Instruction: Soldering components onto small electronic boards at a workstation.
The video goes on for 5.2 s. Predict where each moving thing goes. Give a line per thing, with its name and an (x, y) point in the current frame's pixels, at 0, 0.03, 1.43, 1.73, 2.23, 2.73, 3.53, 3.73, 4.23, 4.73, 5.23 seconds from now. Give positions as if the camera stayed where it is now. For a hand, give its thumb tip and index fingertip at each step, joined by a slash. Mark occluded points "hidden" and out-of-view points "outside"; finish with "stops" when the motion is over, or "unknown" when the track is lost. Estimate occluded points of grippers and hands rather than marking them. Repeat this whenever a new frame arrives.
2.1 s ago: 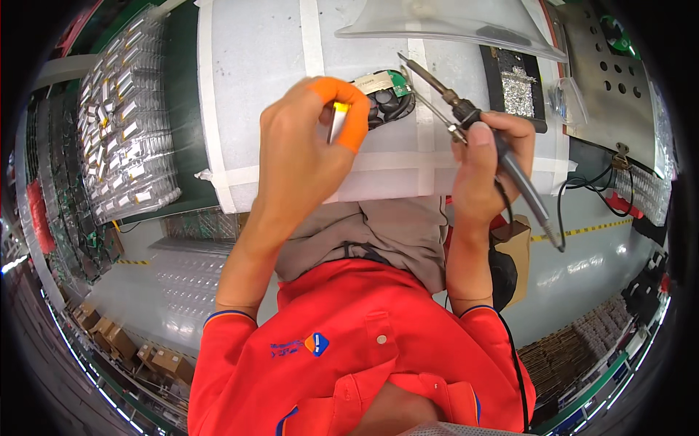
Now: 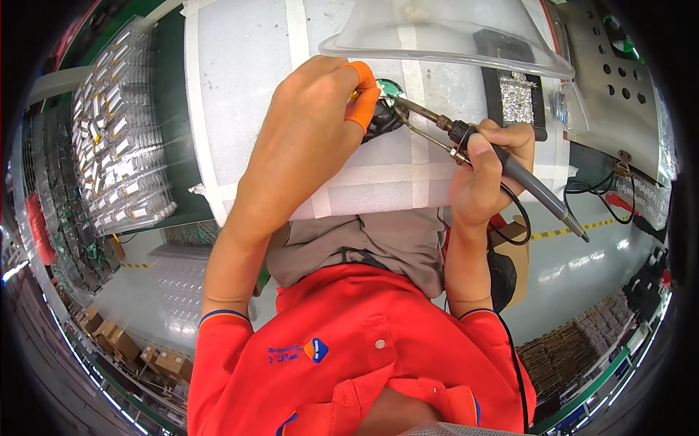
soldering iron with solder feed tube: (481, 146) (480, 146) (506, 151) (499, 159) (497, 161) (508, 140) (508, 134) (507, 136) (429, 120) (429, 118) (461, 118)
black oval housing with green circuit board: hidden hidden hidden hidden hidden (249, 54) (332, 96) stops
small silver battery with yellow tape: hidden hidden hidden hidden hidden hidden hidden (89, 217) (346, 157) (342, 152) (301, 89)
right hand: (476, 140)/(489, 142) (475, 140)/(489, 142) (503, 136)/(510, 140) (492, 144)/(500, 144) (487, 144)/(495, 143) (515, 131)/(518, 136) (517, 124)/(517, 132) (521, 132)/(520, 134) (394, 147)/(421, 102) (390, 146)/(420, 98) (450, 101)/(465, 103)

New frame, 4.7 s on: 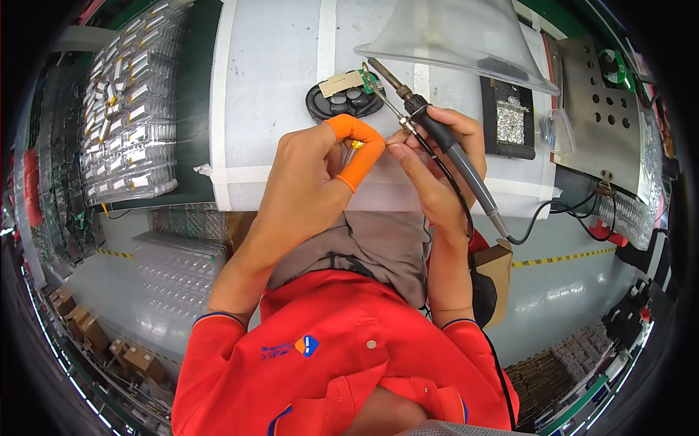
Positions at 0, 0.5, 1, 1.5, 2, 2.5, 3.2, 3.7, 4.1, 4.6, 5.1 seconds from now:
soldering iron with solder feed tube: (434, 128) (462, 130) (455, 129) (449, 126) (453, 127) (449, 125) (482, 148) (500, 160) (488, 171) (489, 177) (509, 161)
black oval housing with green circuit board: (345, 97) (345, 97) (345, 97) (345, 97) (345, 97) (345, 97) (333, 88) outside hidden hidden hidden
small silver battery with yellow tape: (352, 149) (323, 88) (325, 92) (330, 93) (331, 88) (333, 85) (308, 76) hidden hidden hidden hidden
left hand: (366, 155)/(364, 147) (333, 82)/(334, 73) (321, 92)/(338, 75) (344, 85)/(342, 77) (343, 82)/(342, 73) (347, 81)/(344, 71) (324, 72)/(320, 70) outside outside outside (263, 95)/(262, 60)
right hand: (396, 149)/(428, 109) (453, 114)/(466, 118) (448, 115)/(462, 124) (441, 113)/(458, 122) (446, 114)/(463, 124) (439, 113)/(456, 123) (473, 130)/(487, 142) (492, 139)/(499, 147) (477, 154)/(488, 158) (469, 157)/(487, 159) (516, 149)/(517, 154)

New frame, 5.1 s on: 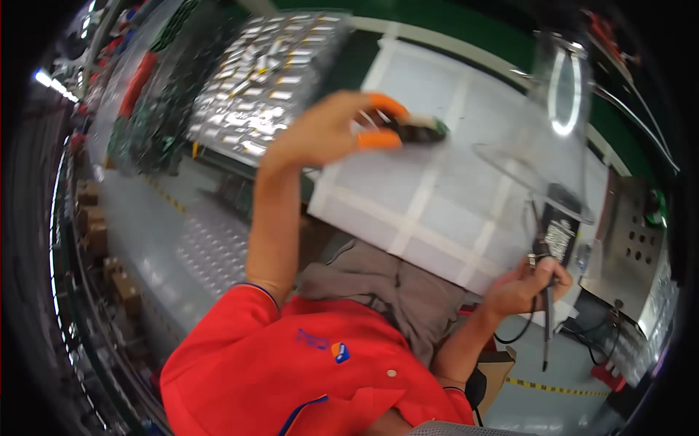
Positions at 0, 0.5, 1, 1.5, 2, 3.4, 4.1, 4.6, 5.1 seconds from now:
soldering iron with solder feed tube: (544, 270) (548, 261) (542, 267) (503, 231) (497, 231) (510, 250) (512, 250) (516, 251) (518, 252)
black oval housing with green circuit board: (413, 129) (461, 191) stops
small silver battery with yellow tape: hidden hidden (236, 65) (434, 201) (442, 217) (446, 180) stops
left hand: (394, 145)/(402, 117) (269, 80)/(263, 63) (254, 72)/(256, 54) (440, 211)/(448, 199) (448, 227)/(452, 217) (456, 181)/(456, 178) (455, 180)/(457, 175) stops
right hand: (553, 262)/(553, 266) (556, 250)/(554, 258) (545, 255)/(550, 259) (475, 237)/(503, 219) (467, 232)/(495, 210) (505, 241)/(515, 247) (507, 238)/(516, 245) (510, 241)/(521, 246) (514, 242)/(524, 248)

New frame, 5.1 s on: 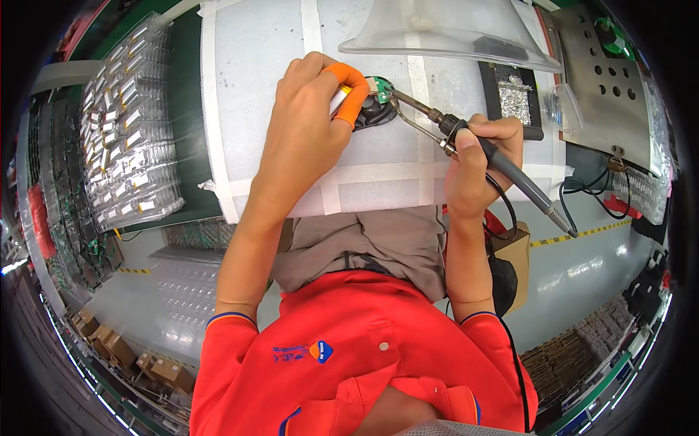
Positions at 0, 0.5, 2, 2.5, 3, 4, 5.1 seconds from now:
soldering iron with solder feed tube: (474, 140) (465, 140) (467, 141) (469, 139) (471, 139) (490, 145) (489, 147)
black oval housing with green circuit board: (371, 105) (371, 105) (371, 105) (371, 105) (371, 105) outside hidden
small silver battery with yellow tape: (340, 99) (344, 92) (345, 92) (344, 93) (343, 93) outside hidden
left hand: (356, 91)/(354, 84) (362, 89)/(357, 80) (362, 88)/(359, 79) (357, 90)/(358, 79) (359, 91)/(356, 84) outside outside
right hand: (463, 131)/(479, 132) (454, 130)/(470, 132) (455, 132)/(471, 133) (459, 129)/(475, 131) (460, 129)/(476, 132) (482, 129)/(494, 133) (480, 132)/(491, 139)

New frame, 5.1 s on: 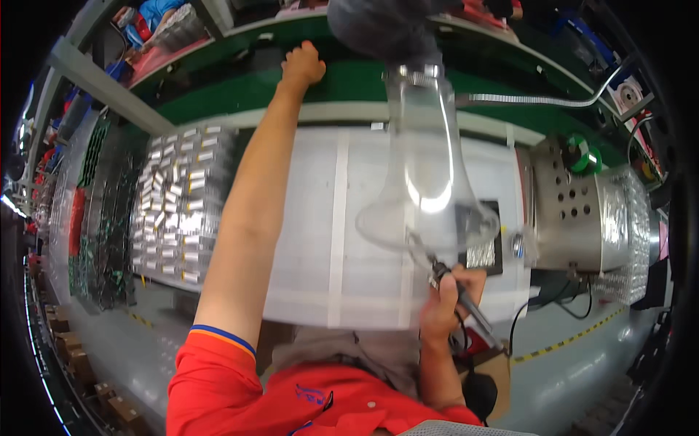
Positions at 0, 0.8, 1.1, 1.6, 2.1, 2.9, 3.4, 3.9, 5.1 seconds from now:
soldering iron with solder feed tube: (453, 286) (462, 276) (461, 276) (446, 282) (421, 275) (421, 276) (420, 275) (425, 277) (519, 305)
small silver battery with yellow tape: hidden hidden (156, 223) (310, 267) (364, 283) (371, 289) (366, 293) (350, 276) (352, 247)
left hand: (322, 63)/(309, 51) (229, 226)/(222, 204) (166, 222)/(157, 215) (316, 268)/(311, 252) (373, 291)/(374, 272) (378, 300)/(375, 282) (379, 295)/(378, 285) (369, 274)/(368, 269) (367, 244)/(367, 233)
right hand: (447, 275)/(456, 279) (464, 268)/(466, 271) (465, 268)/(468, 270) (442, 276)/(450, 270) (398, 284)/(418, 264) (396, 288)/(416, 263) (396, 289)/(417, 264) (403, 293)/(424, 268) (528, 318)/(523, 294)

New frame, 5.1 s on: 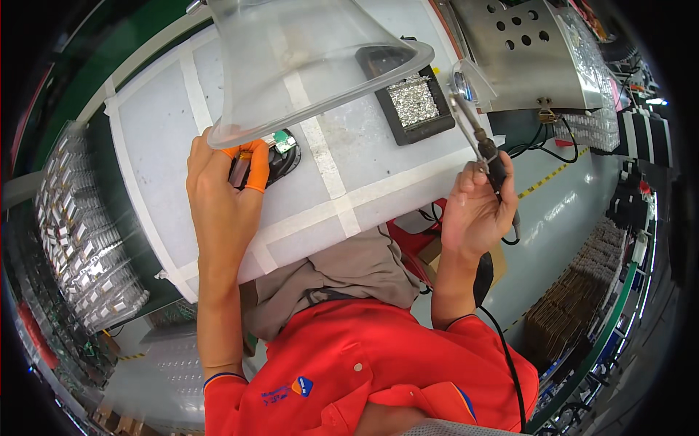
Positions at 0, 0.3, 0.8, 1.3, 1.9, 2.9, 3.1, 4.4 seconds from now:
soldering iron with solder feed tube: (491, 161) (478, 156) (376, 158) (366, 158) (372, 161) (391, 162) (415, 161) (403, 181)
small silver battery with yellow tape: (240, 169) (242, 169) (247, 161) (250, 158) (253, 154) (251, 151) (238, 160) hidden
left hand: (258, 155)/(251, 142) (258, 157)/(254, 144) (261, 154)/(256, 146) (264, 155)/(259, 147) (258, 151)/(255, 139) (258, 148)/(253, 137) (256, 155)/(250, 151) outside
right hand: (508, 176)/(491, 147) (499, 174)/(486, 148) (367, 156)/(377, 149) (358, 153)/(372, 150) (366, 161)/(375, 156) (383, 158)/(398, 150) (403, 151)/(419, 145) (381, 182)/(398, 166)

